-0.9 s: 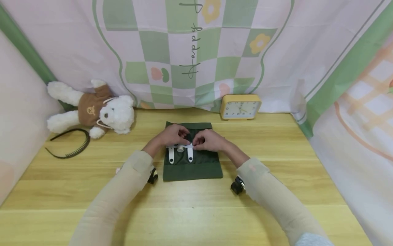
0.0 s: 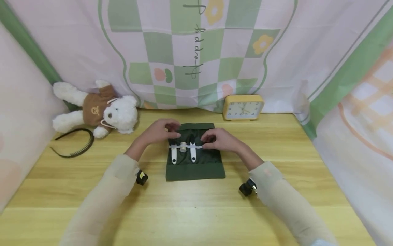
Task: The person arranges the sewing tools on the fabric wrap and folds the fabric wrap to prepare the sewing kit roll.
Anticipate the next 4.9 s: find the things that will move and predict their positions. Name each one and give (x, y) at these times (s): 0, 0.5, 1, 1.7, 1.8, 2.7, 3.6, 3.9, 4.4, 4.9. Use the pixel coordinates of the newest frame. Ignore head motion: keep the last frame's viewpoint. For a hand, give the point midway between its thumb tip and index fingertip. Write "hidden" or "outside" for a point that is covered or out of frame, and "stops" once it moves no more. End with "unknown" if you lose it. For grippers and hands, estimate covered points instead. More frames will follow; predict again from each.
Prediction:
long pink clip: (122, 174) (122, 174) (122, 174) (122, 174) (122, 174) (121, 176) (125, 164) (126, 159) (136, 150) (148, 145)
left hand: (189, 130) (174, 128) (158, 137) (137, 159) (134, 162) (132, 169) (134, 158) (134, 153) (143, 143) (155, 138)

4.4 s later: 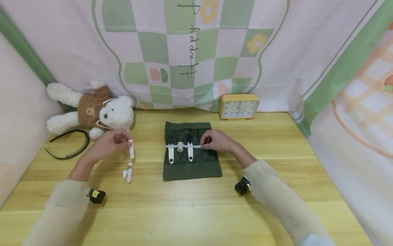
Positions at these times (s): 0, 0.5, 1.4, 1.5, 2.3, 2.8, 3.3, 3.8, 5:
long pink clip: (131, 149) (144, 144) (166, 137) (168, 136) (181, 134) (191, 134) (195, 136) (197, 139) (198, 146)
left hand: (140, 143) (152, 138) (175, 130) (177, 130) (190, 128) (198, 128) (202, 130) (206, 134) (206, 141)

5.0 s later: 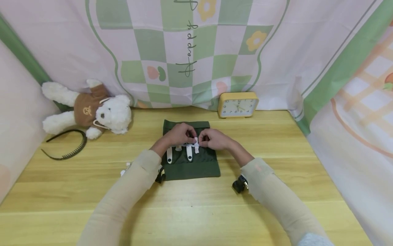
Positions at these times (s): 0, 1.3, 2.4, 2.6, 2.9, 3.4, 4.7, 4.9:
small white claw clip: (122, 172) (122, 172) (122, 172) (122, 172) (122, 172) (122, 172) (135, 145) (138, 143)
left hand: (205, 140) (184, 132) (141, 148) (138, 152) (135, 158) (134, 168) (144, 146) (147, 145)

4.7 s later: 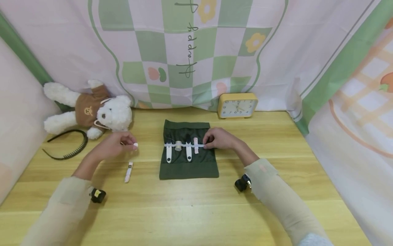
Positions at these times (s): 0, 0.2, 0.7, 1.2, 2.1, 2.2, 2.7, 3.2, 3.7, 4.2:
small white claw clip: (136, 145) (139, 143) (153, 139) (161, 136) (181, 133) (184, 133) (194, 131) (199, 134) (201, 137) (202, 137)
left hand: (144, 146) (148, 145) (162, 139) (169, 136) (189, 132) (192, 132) (202, 131) (207, 133) (209, 136) (211, 135)

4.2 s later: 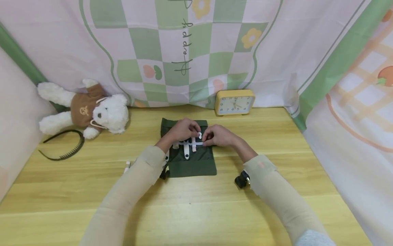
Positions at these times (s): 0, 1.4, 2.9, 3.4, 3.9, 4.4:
left hand: (208, 133) (208, 135) (202, 131) (184, 130) (167, 135) (154, 140)

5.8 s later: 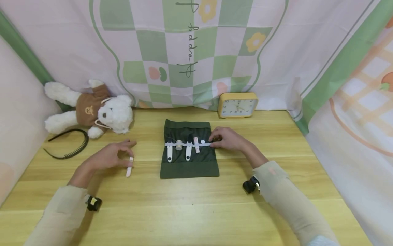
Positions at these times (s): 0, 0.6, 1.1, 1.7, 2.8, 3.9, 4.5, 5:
long pale pink clip: (130, 167) (131, 155) (140, 150) (158, 147) (181, 135) (201, 131) (206, 134) (207, 136)
left hand: (141, 162) (143, 151) (151, 145) (169, 140) (190, 128) (208, 125) (213, 127) (215, 130)

